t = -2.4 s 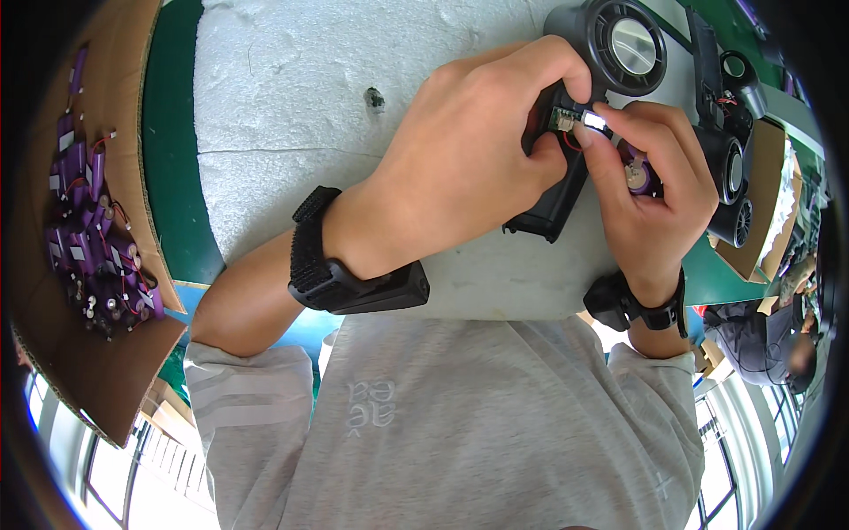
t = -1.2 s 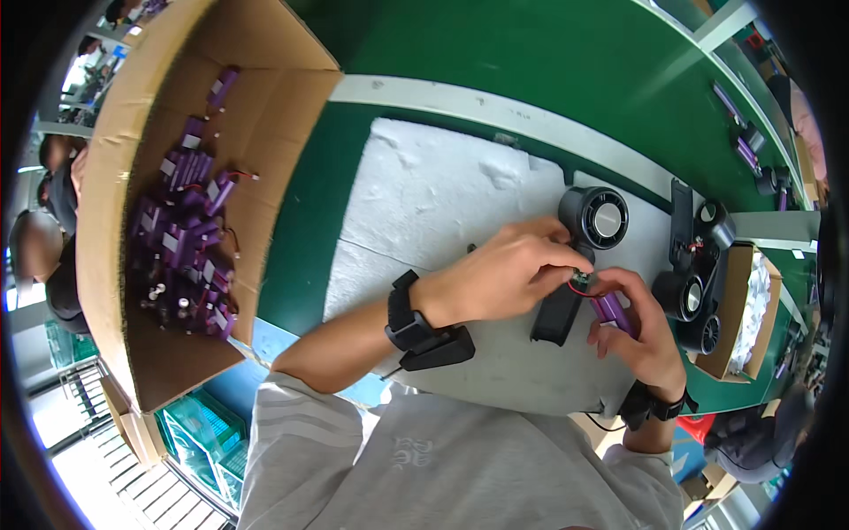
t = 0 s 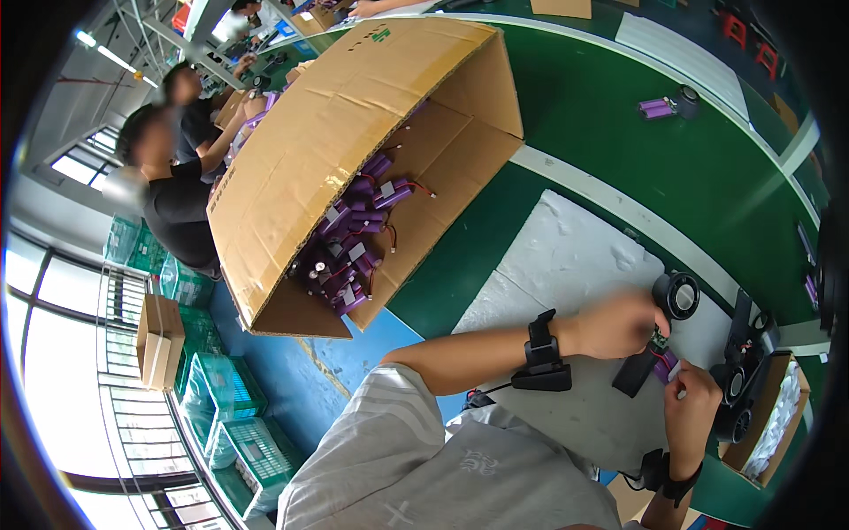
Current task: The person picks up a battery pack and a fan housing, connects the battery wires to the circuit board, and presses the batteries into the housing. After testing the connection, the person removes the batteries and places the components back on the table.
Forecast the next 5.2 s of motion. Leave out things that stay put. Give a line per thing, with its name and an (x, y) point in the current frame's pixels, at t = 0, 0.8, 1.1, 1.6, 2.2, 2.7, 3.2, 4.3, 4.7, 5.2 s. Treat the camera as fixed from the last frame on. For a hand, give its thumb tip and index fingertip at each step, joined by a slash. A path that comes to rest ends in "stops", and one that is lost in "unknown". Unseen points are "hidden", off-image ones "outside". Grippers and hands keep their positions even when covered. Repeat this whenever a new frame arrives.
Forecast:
purple battery pack: (667, 367) (662, 362) (662, 368) (666, 368) (667, 363) (651, 400) (645, 408) (634, 382) stops
left hand: (640, 342)/(662, 334) (634, 339)/(659, 333) (633, 341)/(657, 335) (634, 340)/(658, 333) (632, 340)/(657, 332) (629, 346)/(657, 333) (633, 352)/(661, 337) (632, 345)/(661, 336) (633, 350)/(659, 337) (623, 369)/(659, 338)
right hand: (675, 383)/(680, 377) (666, 383)/(671, 373) (670, 386)/(676, 375) (682, 379)/(684, 372) (665, 385)/(682, 355) (648, 421)/(654, 356) (628, 433)/(655, 369) (618, 415)/(643, 373) (617, 408)/(640, 374) (615, 404)/(637, 381)

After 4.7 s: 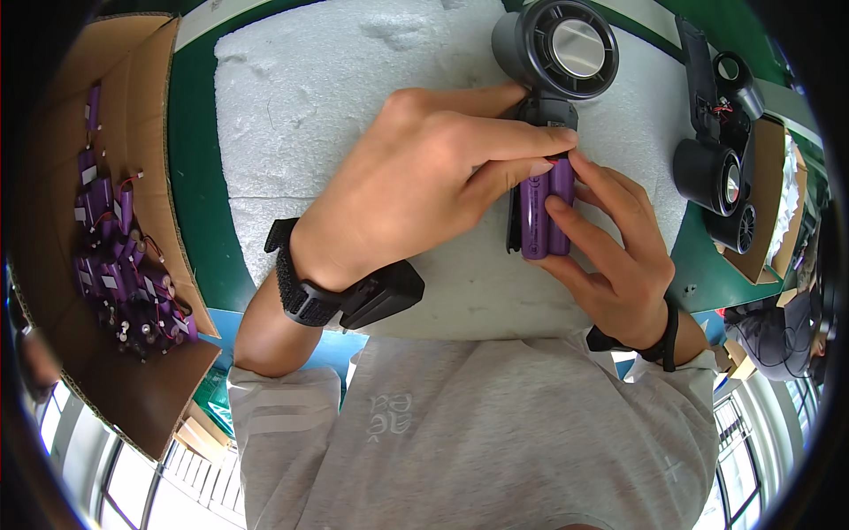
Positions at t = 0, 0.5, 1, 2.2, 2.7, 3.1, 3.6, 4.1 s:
black handheld fan housing: (549, 113) (545, 112) (528, 120) (569, 130) (548, 121) (556, 128) (541, 97) (548, 134)
left hand: (520, 168)/(560, 131) (517, 203)/(560, 133) (518, 199)/(565, 132) (500, 201)/(543, 124) (524, 204)/(571, 131) (529, 207)/(561, 117) (517, 199)/(557, 126) (539, 196)/(570, 128)
right hand: (540, 257)/(552, 203) (534, 249)/(553, 215) (535, 245)/(562, 211) (540, 236)/(565, 194) (552, 229)/(575, 189) (537, 251)/(558, 156) (543, 262)/(560, 168) (559, 162)/(563, 143)

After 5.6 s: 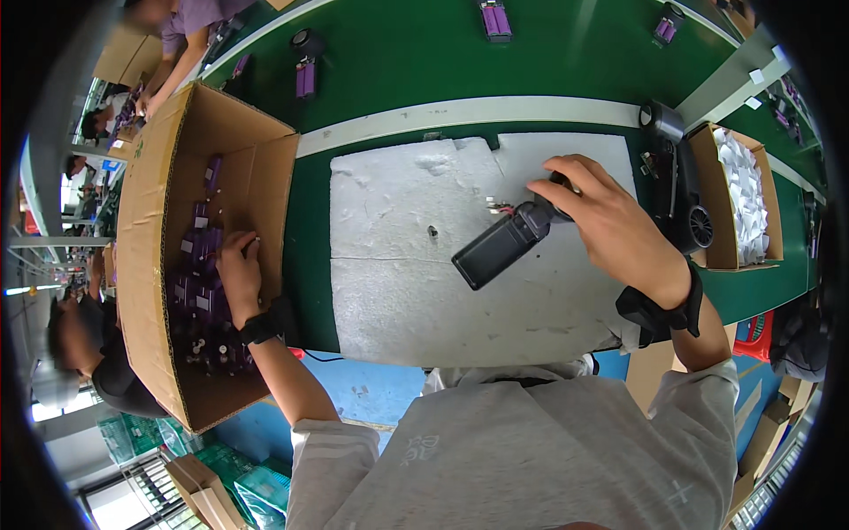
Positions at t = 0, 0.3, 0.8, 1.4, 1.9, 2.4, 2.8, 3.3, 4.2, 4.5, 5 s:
black handheld fan housing: (524, 228) (537, 233) (534, 211) (543, 203) (536, 205) (530, 211) (523, 207) (521, 208) stops
purple battery pack: hidden (210, 250) (585, 222) (578, 241) (578, 254) (578, 255) (570, 253) (579, 223) (591, 244) stops
left hand: (252, 244)/(249, 231) (223, 228)/(223, 227) (526, 216)/(522, 175) (512, 248)/(528, 231) (513, 255)/(534, 235) (516, 253)/(533, 240) (523, 253)/(529, 244) (521, 255)/(527, 246) (541, 244)/(536, 236) (532, 246)/(536, 228) (520, 251)/(537, 212)
right hand: (578, 222)/(541, 183) (581, 213)/(533, 176) (546, 226)/(545, 183) (549, 236)/(561, 220) (550, 251)/(552, 235) (549, 252)/(549, 239) (544, 253)/(544, 237) (592, 190)/(575, 213) (556, 238)/(555, 225) (553, 245)/(549, 232) (548, 248)/(546, 235)

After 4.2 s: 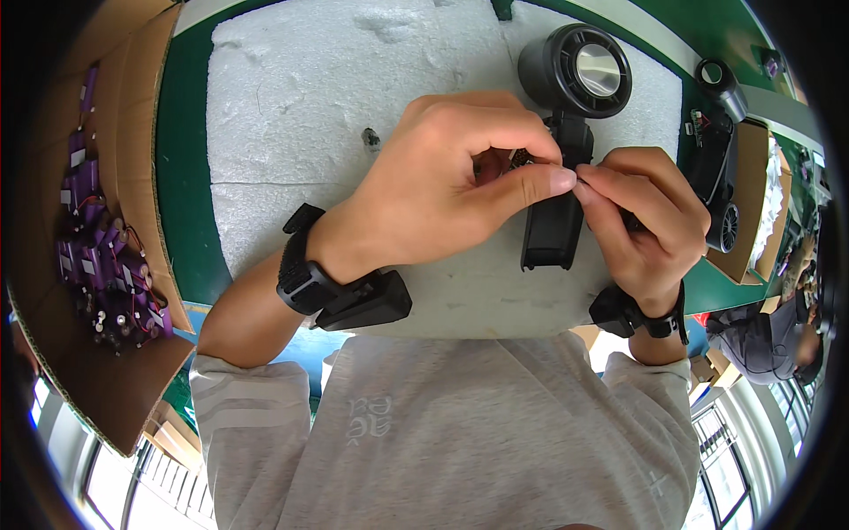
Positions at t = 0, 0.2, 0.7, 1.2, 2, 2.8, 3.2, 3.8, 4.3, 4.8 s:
purple battery pack: (634, 219) (625, 209) (616, 207) (609, 212) (590, 213) (595, 216) (599, 219) (602, 205) stops
left hand: (557, 189)/(552, 174) (537, 184)/(550, 158) (518, 187)/(559, 136) (515, 174)/(559, 136) (520, 157)/(564, 135) (526, 178)/(563, 138) (528, 178)/(560, 137) (526, 168)/(534, 125) (530, 169)/(537, 128) (542, 182)/(559, 137)
right hand: (578, 183)/(589, 169) (564, 185)/(569, 169) (555, 187)/(561, 171) (553, 186)/(559, 173) (553, 168)/(581, 122) (559, 168)/(575, 132) (562, 176)/(574, 151) (561, 160)/(577, 139) (565, 161)/(582, 142) (569, 163)/(583, 146)

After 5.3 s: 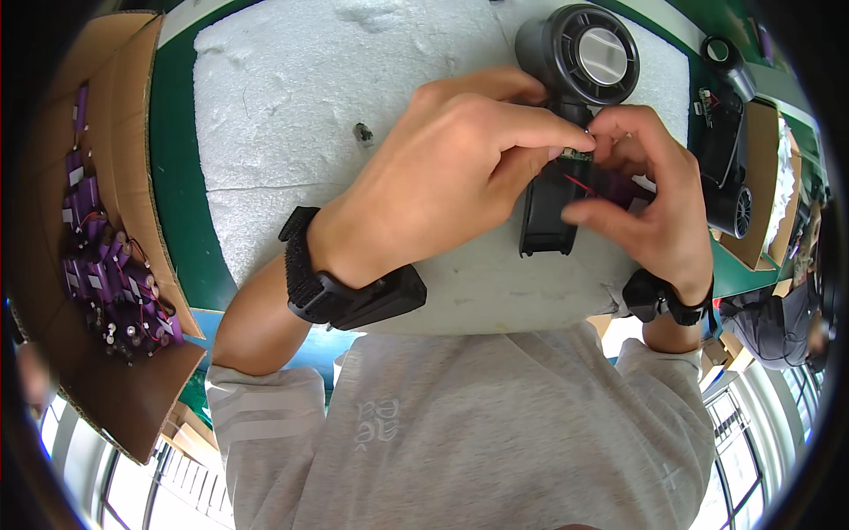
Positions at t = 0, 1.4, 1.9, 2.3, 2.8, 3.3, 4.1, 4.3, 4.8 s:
black handheld fan housing: (568, 126) (537, 86) stops
purple battery pack: (617, 189) (594, 150) (594, 149) (599, 153) (588, 153) (588, 202) (591, 222) (627, 223) (609, 230)
left hand: (536, 150)/(585, 139) (517, 115)/(549, 90) (511, 120)/(545, 89) (489, 121)/(526, 91) (486, 127)/(524, 92) (487, 132)/(532, 95) (501, 142)/(544, 100) stops
right hand: (579, 204)/(584, 130) (619, 178)/(625, 168) (614, 173)/(622, 171) (686, 164)/(698, 155) (600, 176)/(602, 122) (583, 230)/(574, 167) (594, 273)/(576, 163) (638, 280)/(597, 139) (619, 289)/(585, 162)

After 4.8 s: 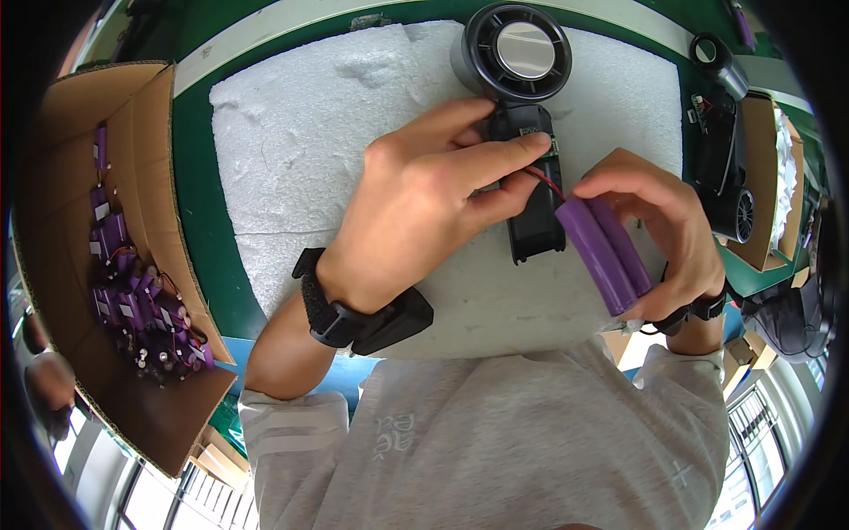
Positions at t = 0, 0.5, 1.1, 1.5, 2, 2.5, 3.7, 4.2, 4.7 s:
black handheld fan housing: (524, 129) (524, 125) (525, 125) (532, 124) (540, 109) (543, 117) outside stops
purple battery pack: (604, 254) (538, 228) (541, 217) (535, 214) (536, 199) (539, 207) outside stops
purple battery pack: hidden hidden hidden hidden hidden hidden hidden (112, 141) (672, 145)
left hand: (503, 175)/(538, 136) (489, 173)/(532, 141) (492, 169)/(535, 139) (498, 183)/(530, 137) (516, 197)/(538, 132) (523, 199)/(540, 143) (112, 130)/(100, 138) (103, 147)/(100, 138) (422, 124)/(504, 42)
right hand: (618, 309)/(576, 191) (552, 263)/(537, 189) (560, 263)/(548, 207) (553, 253)/(559, 222) (547, 243)/(546, 173) (552, 244)/(537, 174) (575, 151)/(575, 144) (615, 151)/(618, 142) (708, 130)/(719, 93)

